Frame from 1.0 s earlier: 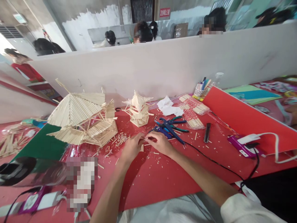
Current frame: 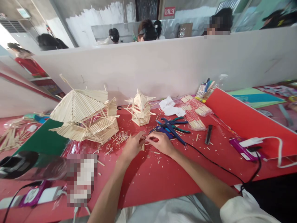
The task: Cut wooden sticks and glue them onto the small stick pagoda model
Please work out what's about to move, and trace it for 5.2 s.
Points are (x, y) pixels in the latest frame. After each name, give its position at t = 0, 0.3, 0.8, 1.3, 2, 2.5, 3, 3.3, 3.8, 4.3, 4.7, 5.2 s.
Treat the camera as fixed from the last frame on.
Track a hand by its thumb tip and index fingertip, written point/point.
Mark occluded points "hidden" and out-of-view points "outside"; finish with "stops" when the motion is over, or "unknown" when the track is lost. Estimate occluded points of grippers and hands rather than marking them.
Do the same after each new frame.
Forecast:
blue hot glue gun: (169, 125) (169, 125) (169, 125) (169, 124) (171, 125) (170, 121) (162, 132) (154, 128) (153, 130) (156, 125) (151, 133) (150, 135)
short wooden stick piece: (144, 139) (145, 139) (145, 139) (140, 135) (139, 135) (139, 135) (139, 135) (139, 134) (139, 135) (139, 135) (140, 135) (140, 137)
left hand: (144, 141)/(148, 137) (145, 141)/(149, 136) (145, 141)/(148, 138) (143, 137)/(141, 137) (143, 137)/(139, 136) (143, 138)/(138, 136) stops
right hand: (147, 140)/(146, 141) (147, 140)/(147, 141) (147, 140)/(146, 139) (167, 127)/(166, 119) (174, 131)/(174, 122) (174, 124)/(171, 118) (164, 134)/(161, 130) (157, 132)/(157, 124) (156, 133)/(155, 125) (159, 128)/(158, 122) (157, 135)/(154, 134) (156, 137)/(153, 135)

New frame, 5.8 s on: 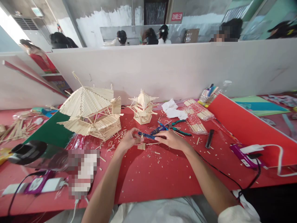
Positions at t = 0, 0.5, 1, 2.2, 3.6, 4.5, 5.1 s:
blue hot glue gun: (149, 136) (148, 138) (148, 138) (155, 130) (149, 137) stops
left hand: (146, 141)/(140, 133) (145, 142)/(140, 134) (142, 141)/(138, 134) (135, 142)/(135, 144) (139, 136)/(144, 131) stops
right hand: (155, 138)/(152, 138) (155, 139)/(152, 139) (153, 140)/(156, 141) (156, 132)/(157, 133) (151, 139)/(153, 138) stops

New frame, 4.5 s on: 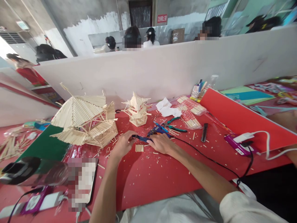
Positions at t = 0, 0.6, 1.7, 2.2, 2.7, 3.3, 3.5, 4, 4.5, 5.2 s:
blue hot glue gun: (144, 139) (144, 139) (146, 135) (157, 125) (166, 122) stops
right hand: (147, 141)/(152, 142) (148, 140)/(152, 141) (148, 138)/(154, 138) (158, 128)/(163, 127) (166, 124)/(174, 123) (161, 125)/(164, 118) (150, 135)/(148, 131) (152, 131)/(152, 133) stops

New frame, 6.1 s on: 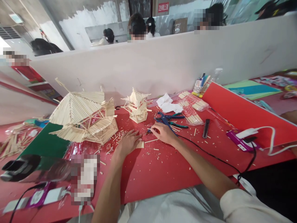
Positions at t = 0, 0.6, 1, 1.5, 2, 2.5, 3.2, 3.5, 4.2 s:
left hand: (141, 139)/(141, 136) (141, 141)/(142, 137) (141, 141)/(142, 137) (141, 141)/(142, 134) (141, 139)/(141, 136) (139, 141)/(141, 137) (141, 140)/(141, 137) (142, 141)/(142, 134) (133, 136)/(132, 134)

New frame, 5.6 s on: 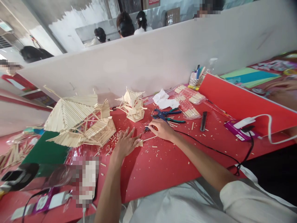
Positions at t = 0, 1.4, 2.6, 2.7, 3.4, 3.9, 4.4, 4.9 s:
short wooden stick piece: hidden hidden (148, 123) (149, 122) (146, 129) (146, 126) (154, 120) (146, 134)
left hand: (140, 140)/(141, 134) (141, 139)/(142, 136) (137, 136)/(140, 133) (136, 135)/(140, 133) (138, 133)/(139, 135) (123, 133)/(125, 132) (134, 131)/(136, 130) (147, 139)/(144, 139)
right hand: (149, 127)/(149, 129) (148, 130)/(147, 132) (151, 122)/(150, 124) (151, 123)/(151, 124) (149, 129)/(147, 131) (148, 128)/(149, 131) (152, 124)/(155, 127) (148, 137)/(151, 141)

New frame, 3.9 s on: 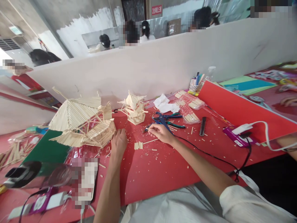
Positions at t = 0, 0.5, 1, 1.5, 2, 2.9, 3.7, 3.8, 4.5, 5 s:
short wooden stick piece: (147, 129) (155, 123) (147, 136) (147, 139) (144, 138) (144, 131) (142, 135) (142, 135) (145, 136) (145, 136)
left hand: (124, 135)/(126, 134) (135, 133)/(137, 132) (148, 141)/(144, 142) (147, 144)/(145, 146) (146, 143)/(143, 144) (127, 132)/(126, 135) (138, 137)/(140, 136) (138, 137)/(140, 136) (132, 141)/(134, 142) (129, 144)/(135, 143)
right hand: (149, 130)/(149, 134) (153, 127)/(156, 130) (149, 139)/(151, 143) (149, 143)/(153, 144) (145, 138)/(148, 143) (145, 132)/(147, 135) (145, 135)/(142, 137) (145, 136)/(143, 137) (144, 136)/(145, 139) (145, 137)/(145, 139)

